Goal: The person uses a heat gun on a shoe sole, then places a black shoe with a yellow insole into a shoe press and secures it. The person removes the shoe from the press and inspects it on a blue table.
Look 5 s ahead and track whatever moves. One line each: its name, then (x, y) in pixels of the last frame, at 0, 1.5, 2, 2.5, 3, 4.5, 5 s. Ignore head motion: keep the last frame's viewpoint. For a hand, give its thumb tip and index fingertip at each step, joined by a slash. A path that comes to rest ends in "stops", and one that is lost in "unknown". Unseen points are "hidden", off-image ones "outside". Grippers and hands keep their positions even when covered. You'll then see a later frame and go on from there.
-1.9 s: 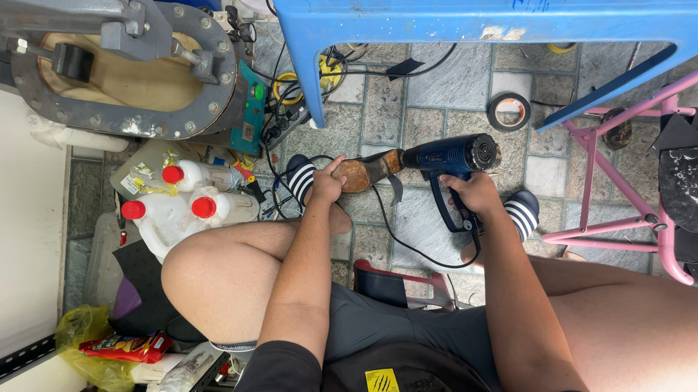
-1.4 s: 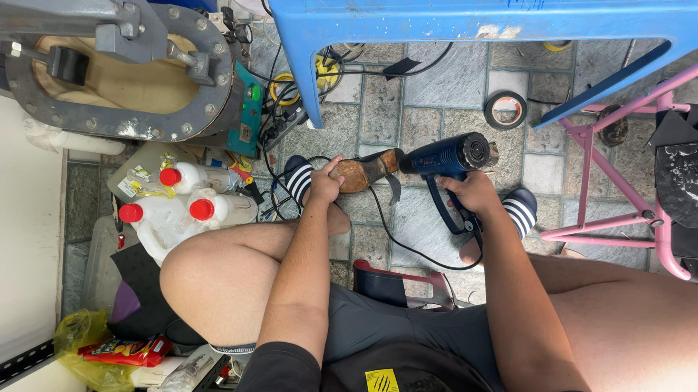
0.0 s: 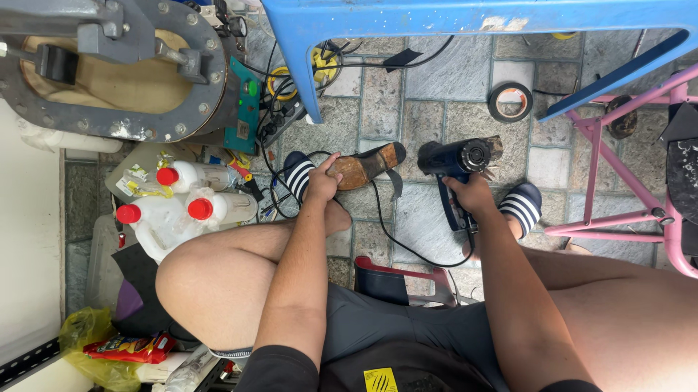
blue heat gun: (458, 161) (457, 162) (460, 160) (462, 151) (487, 141) (524, 147) (524, 147)
black loafer with brown sole and yellow last: (365, 167) (365, 166) (365, 165) (366, 166) (366, 167) (357, 180) (408, 237)
black rubber heel piece: (428, 152) (428, 152) (428, 152) (428, 152) (428, 152) (436, 150) (503, 91)
left hand: (343, 176)/(339, 152) (342, 174)/(339, 150) (342, 175)/(338, 152) (343, 176)/(337, 151) (356, 184)/(333, 164) (353, 218)/(349, 208) (412, 288)/(408, 264)
right hand: (446, 180)/(456, 182) (447, 185)/(457, 184) (450, 182)/(463, 182) (449, 167)/(464, 168) (483, 165)/(502, 148) (430, 165)/(448, 160) (527, 110)/(526, 112)

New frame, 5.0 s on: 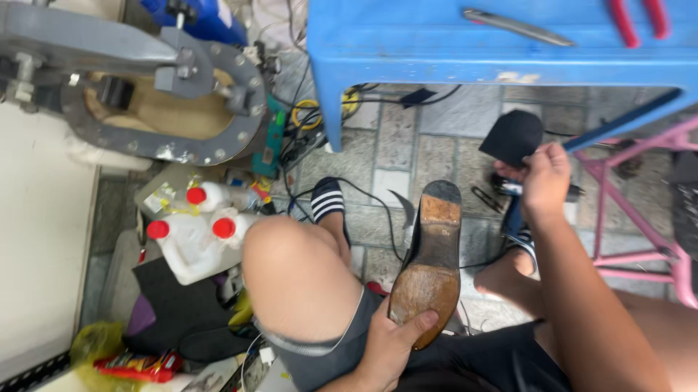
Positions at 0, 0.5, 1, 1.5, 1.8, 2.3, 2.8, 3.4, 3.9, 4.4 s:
black loafer with brown sole and yellow last: (429, 265) (473, 325) (483, 349) (473, 352) stops
black rubber heel piece: (513, 137) (683, 304) (593, 302) (551, 333) (532, 319) (518, 316) stops
left hand: (434, 313)/(429, 291) outside/(457, 349) outside/(453, 373) (479, 336)/(477, 313) (473, 321)/(469, 305) (468, 322)/(461, 306) (468, 318)/(460, 302) (465, 317)/(459, 302) (465, 315)/(458, 301) (473, 312)/(463, 294)
right hand: (533, 153)/(532, 154) (627, 289)/(631, 276) (577, 308)/(593, 304) (540, 329)/(554, 324) (534, 330)/(539, 319) (523, 327)/(527, 319) stops

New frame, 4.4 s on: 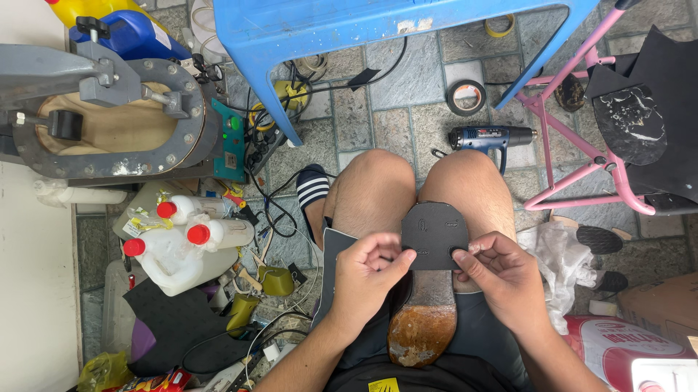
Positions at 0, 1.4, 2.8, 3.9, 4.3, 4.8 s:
black loafer with brown sole and yellow last: (426, 291) (419, 312) (403, 231) (281, 207) (239, 230) (213, 225)
black rubber heel piece: (435, 236) hidden hidden (252, 213) (247, 245) hidden
left hand: (413, 253)/(406, 240) (486, 215)/(461, 176) (307, 200)/(354, 140) (188, 198)/(238, 140) (245, 177)/(300, 174) (194, 157)/(242, 149)
right hand: (464, 258)/(468, 253) (486, 240)/(495, 223) (405, 252)/(432, 211) (311, 220)/(315, 169) (314, 250)/(288, 222) (320, 245)/(276, 253)

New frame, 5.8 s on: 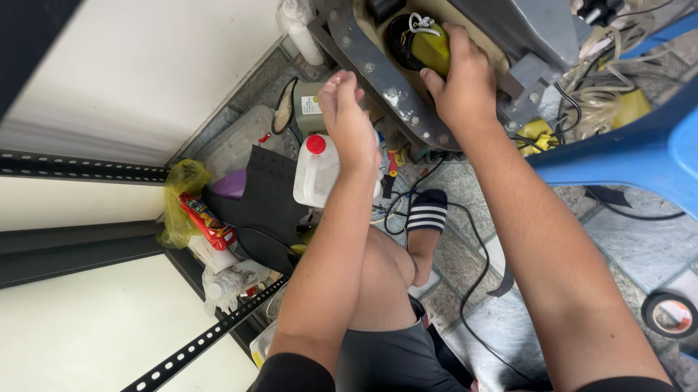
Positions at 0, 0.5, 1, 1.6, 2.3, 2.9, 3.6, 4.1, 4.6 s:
black loafer with brown sole and yellow last: (419, 44) (422, 36) (429, 37) (429, 37) (429, 37) (447, 55) (450, 63) (455, 70) (452, 63)
left hand: (347, 80)/(345, 74) (371, 68)/(369, 61) (467, 67)/(454, 50) (498, 61)/(479, 40) (466, 33)/(443, 13) (450, 63)/(415, 27) (464, 78)/(448, 39) (454, 64)/(434, 27) (422, 57)/(431, 38)
right hand: (424, 73)/(447, 26) (426, 65)/(450, 38) (531, 120)/(516, 123) (541, 3)/(522, 21) outside/(494, 1) (498, 29)/(486, 18) (477, 65)/(469, 51) (580, 116)/(579, 116) (475, 107)/(463, 104)

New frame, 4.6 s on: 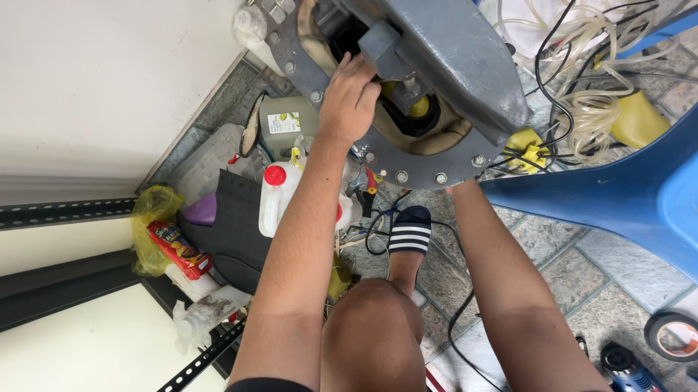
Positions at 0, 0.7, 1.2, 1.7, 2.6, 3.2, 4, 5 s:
left hand: (373, 86)/(383, 62) (369, 87)/(384, 62) (373, 87)/(390, 57) (373, 85)/(391, 54) (508, 285)/(512, 271) (526, 302)/(535, 284) (540, 306)/(537, 284) (435, 203)/(414, 164)
right hand: (446, 127)/(434, 121) (444, 118)/(432, 113) (460, 196)/(456, 176) (480, 326)/(473, 306) (474, 316)/(463, 303) (474, 316)/(464, 303) (469, 315)/(459, 304) (469, 173)/(459, 169)

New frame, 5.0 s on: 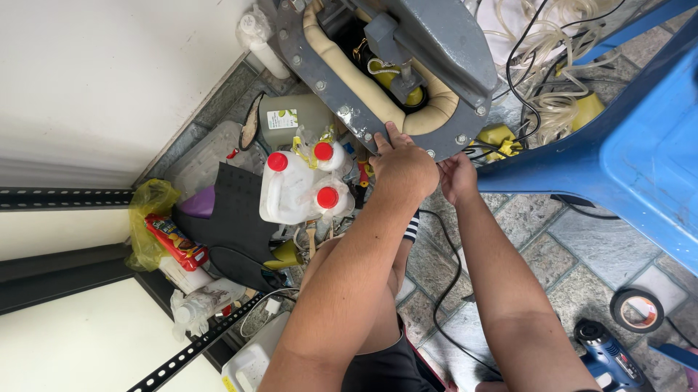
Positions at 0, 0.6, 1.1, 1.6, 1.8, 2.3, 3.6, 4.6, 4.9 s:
left hand: (423, 166)/(404, 135) (391, 139)/(401, 114) (402, 144)/(402, 126) (439, 172)/(423, 127) (437, 171)/(422, 124) (435, 176)/(422, 123) (445, 190)/(434, 153) (495, 242)/(498, 240) (498, 249)/(501, 241)
right hand: (453, 153)/(444, 150) (457, 148)/(443, 148) (456, 149)/(443, 147) (455, 129)/(439, 124) (456, 125)/(439, 121) (454, 123)/(434, 121) (438, 130)/(426, 128) (448, 141)/(439, 138) (452, 229)/(441, 221)

